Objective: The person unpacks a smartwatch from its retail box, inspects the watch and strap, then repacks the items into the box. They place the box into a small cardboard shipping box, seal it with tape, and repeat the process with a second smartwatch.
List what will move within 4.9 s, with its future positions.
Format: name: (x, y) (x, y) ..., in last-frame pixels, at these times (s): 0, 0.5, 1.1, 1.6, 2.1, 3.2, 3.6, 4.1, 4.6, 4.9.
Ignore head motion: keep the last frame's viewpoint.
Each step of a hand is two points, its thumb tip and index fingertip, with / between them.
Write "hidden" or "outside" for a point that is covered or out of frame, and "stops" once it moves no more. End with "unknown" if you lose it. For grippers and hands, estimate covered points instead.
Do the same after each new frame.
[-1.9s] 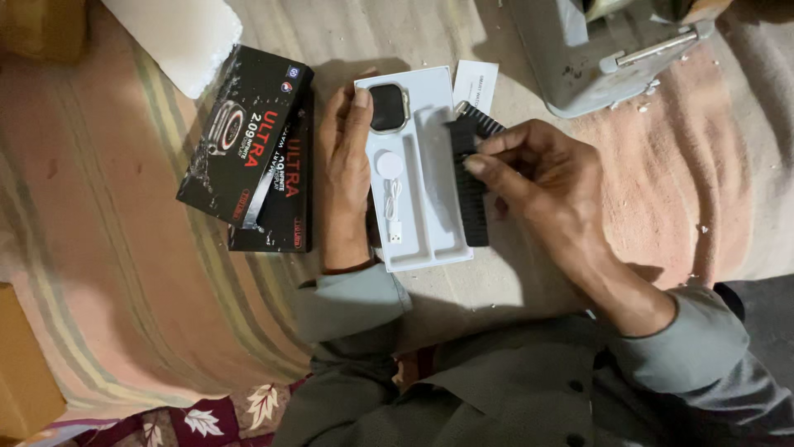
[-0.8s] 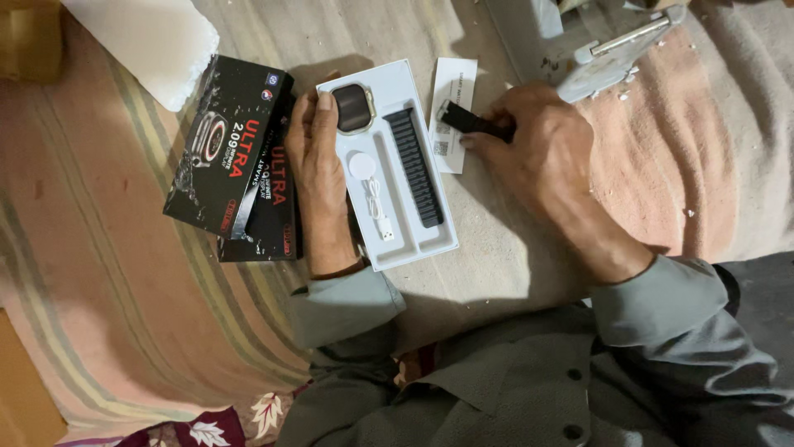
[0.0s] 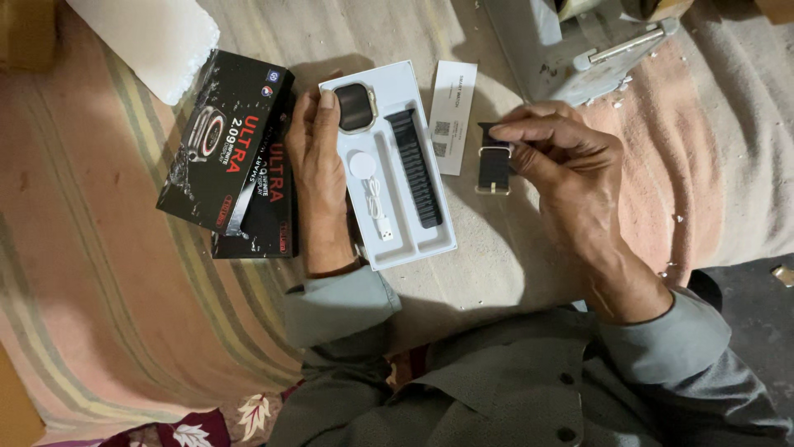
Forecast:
white tray holding smartwatch and charger: (390, 166) (393, 171) (391, 169) (390, 163) (427, 186) (521, 134) (514, 143) (555, 175) (530, 190) (536, 221)
long black ribbed watch strap: (416, 169) (416, 169) (416, 169) (416, 169) (438, 252) (458, 210) (456, 220) (496, 242) (483, 243) (491, 253)
short black watch strap with buckle: (494, 161) (461, 165) (415, 167) (409, 160) (439, 190) (496, 153) (472, 177) (516, 200) (497, 206) (532, 218)
white instruction leaflet: (452, 117) (452, 117) (452, 117) (461, 117) (538, 217) (723, 251) (716, 255) (609, 228) (685, 232) (614, 305)
left hand: (324, 100)/(345, 92) (332, 97)/(351, 94) (328, 94)/(346, 89) (321, 90)/(340, 73) (404, 85)/(422, 55) (373, 152)/(430, 116) (381, 163)/(429, 137) (434, 184)/(478, 157) (431, 182)/(467, 163) (456, 182)/(489, 168)
right hand: (509, 147)/(507, 132) (486, 140)/(484, 124) (423, 152)/(431, 142) (460, 124)/(480, 112) (526, 186)/(507, 159) (657, 202)/(641, 181) (668, 224)/(762, 129) (584, 205)/(680, 130) (648, 173)/(640, 160) (571, 216)/(544, 193)

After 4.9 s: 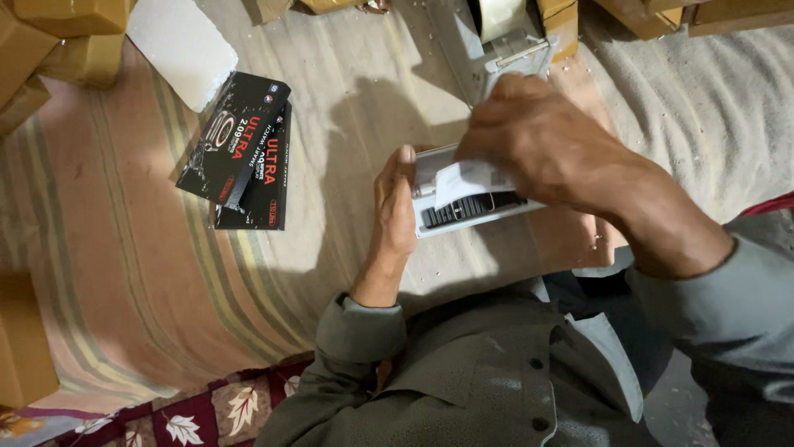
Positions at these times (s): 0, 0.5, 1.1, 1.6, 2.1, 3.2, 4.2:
white tray holding smartwatch and charger: (471, 186) (475, 157) (522, 143) (504, 160) (518, 155) (489, 158) (496, 158)
long black ribbed watch strap: (440, 215) (414, 209) (466, 211) (469, 222) (465, 217) (445, 217) (451, 218)
short black watch strap with buckle: (486, 202) (509, 183) (538, 159) (504, 176) (496, 195) (487, 183) (486, 183)
white instruction leaflet: (469, 178) (472, 176) (512, 154) (465, 121) (496, 173) (452, 163) (461, 169)
black ULTRA smartwatch box lid: (233, 139) (233, 139) (233, 139) (233, 139) (233, 139) (237, 109) (465, 108)
left hand: (403, 153)/(436, 152) (372, 145)/(410, 141) (477, 180)/(449, 136) (443, 146)/(446, 141) (479, 164)/(456, 149) (266, 140)/(196, 88) (457, 155)/(434, 77)
right hand: (481, 165)/(460, 151) (503, 238)/(516, 240) (507, 157)/(515, 145) (513, 163)/(502, 160) (514, 172)/(504, 164) (497, 186)/(486, 174) (504, 189)/(492, 171)

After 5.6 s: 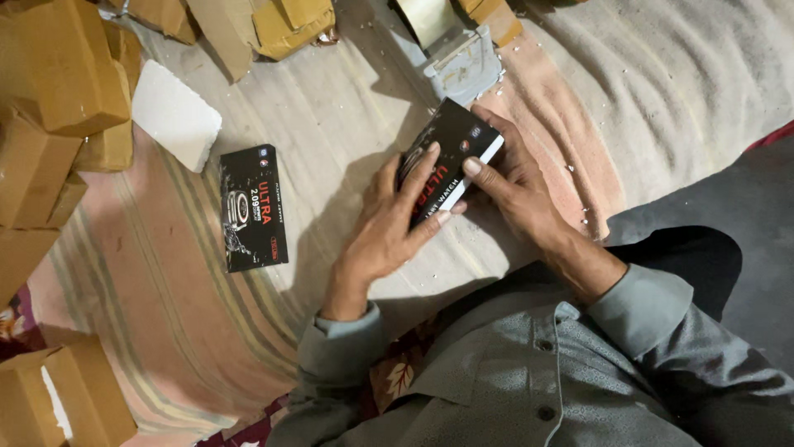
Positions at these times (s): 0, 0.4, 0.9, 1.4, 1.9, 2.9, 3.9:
white tray holding smartwatch and charger: (462, 181) (468, 179) (441, 172) (470, 117) (468, 124) hidden hidden
long black ribbed watch strap: hidden hidden (404, 230) (422, 191) (422, 198) hidden hidden
short black watch strap with buckle: hidden hidden (443, 194) (472, 151) (472, 157) hidden hidden
white instruction leaflet: hidden hidden (407, 177) (436, 126) (433, 135) hidden hidden
black ULTRA smartwatch box lid: (444, 161) (449, 156) (375, 138) (330, 139) (336, 143) (466, 134) (461, 159)
left hand: (450, 217)/(431, 148) (450, 217)/(432, 144) (387, 173)/(368, 102) (343, 180)/(317, 121) (345, 176)/(328, 106) (440, 220)/(454, 114) (437, 222)/(445, 142)
right hand: (467, 164)/(477, 111) (484, 166)/(477, 122) (499, 166)/(498, 115) (546, 126)/(553, 58) (542, 127)/(547, 63) (525, 150)/(517, 84) (477, 166)/(467, 163)

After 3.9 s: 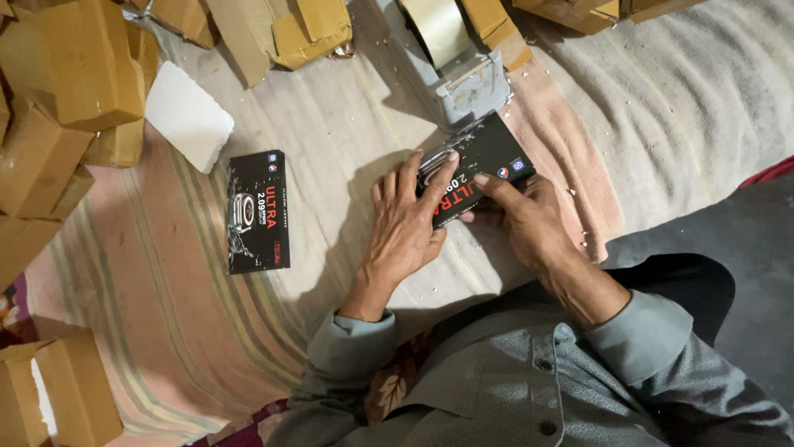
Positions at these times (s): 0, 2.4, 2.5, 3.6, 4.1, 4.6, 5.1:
black ULTRA smartwatch box lid: (469, 170) (452, 175) stops
small brown cardboard shipping box: hidden outside outside (336, 12) (161, 54) (325, 120) (330, 170)
white foam sheet: (189, 117) (189, 117) (189, 117) (183, 118) (88, 126) (85, 117) (85, 117)
crumpled taped cardboard box: (308, 31) (308, 31) (308, 31) (242, 48) (61, 50) (67, 51) (67, 51)
left hand: (442, 231)/(453, 152) (362, 29)/outside (350, 53)/outside (350, 81)/outside (203, 93)/(128, 71) (319, 183)/(282, 126) (196, 4)/outside
right hand: (484, 178)/(473, 173) (478, 169)/(467, 180) (478, 173)/(468, 185) (475, 171)/(466, 181) (471, 172)/(461, 182) (474, 173)/(464, 183) (475, 179)/(469, 192)

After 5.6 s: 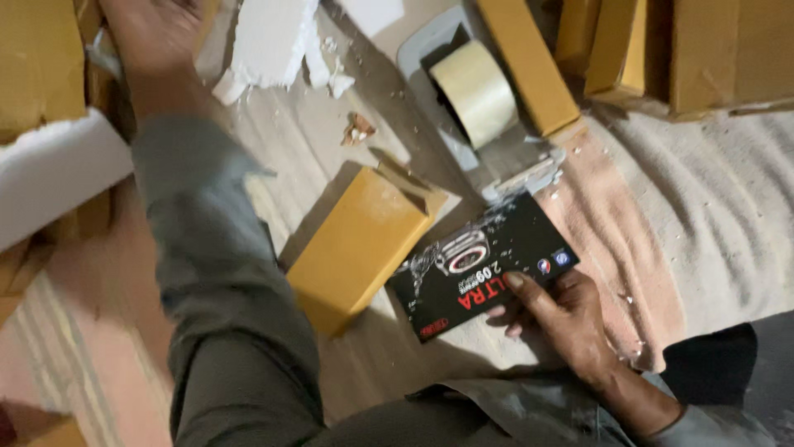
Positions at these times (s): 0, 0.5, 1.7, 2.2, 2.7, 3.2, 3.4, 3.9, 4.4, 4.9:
black ULTRA smartwatch box lid: (481, 266) (518, 244) hidden (578, 312) (521, 251) (769, 277) (767, 270) (608, 400) (516, 366) (501, 336)
small brown cardboard shipping box: (360, 246) (407, 232) outside outside outside outside outside outside outside outside
flat taped brown cardboard box: (198, 19) (286, 187) stops
left hand: outside (398, 218)/(361, 155) (469, 312)/(490, 271) (422, 278)/(427, 264) (358, 324)/(379, 307) (430, 305)/(441, 277) (464, 308)/(468, 280) (506, 324)/(497, 290) (412, 306)/(432, 283) (427, 275)/(449, 259)
right hand: (516, 278)/(508, 285) (554, 257)/(539, 252) (555, 272)/(540, 250) (560, 354)/(533, 365) (515, 265)/(588, 215) outside outside (618, 380)/(670, 335) (537, 396)/(592, 375) (542, 369)/(583, 346)

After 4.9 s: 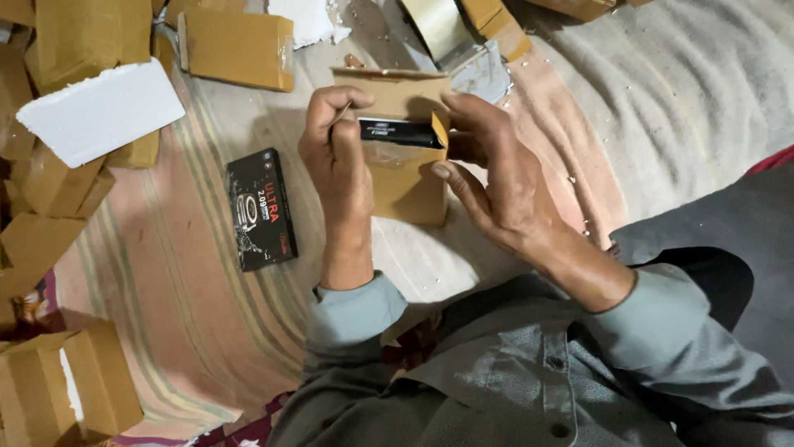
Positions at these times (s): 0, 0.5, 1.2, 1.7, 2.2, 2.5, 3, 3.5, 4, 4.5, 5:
small brown cardboard shipping box: (403, 168) (411, 151) (411, 147) (395, 137) (384, 138) (374, 159) (365, 160) (365, 167) (369, 164) (373, 164) (363, 181)
strip of clear tape: hidden hidden hidden hidden hidden hidden (458, 51) (458, 76) (470, 85) (491, 97) (488, 136)
left hand: (352, 118)/(368, 105) (362, 96)/(348, 68) (382, 89)/(392, 83) (463, 172)/(371, 114) (440, 162)/(433, 96) (450, 146)/(425, 99) (454, 94)/(427, 87) (452, 101)/(428, 92) (457, 103)/(432, 107) (484, 93)/(435, 112) (441, 168)/(398, 129)
right hand: (435, 159)/(440, 108) (471, 116)/(473, 68) (455, 118)/(435, 96) (476, 187)/(431, 120) (516, 124)/(506, 111) (490, 52)/(502, 39) (452, 37)/(478, 31) (475, 64)/(484, 79) (486, 96)/(494, 103) (484, 112)/(489, 117) (497, 146)/(503, 145)

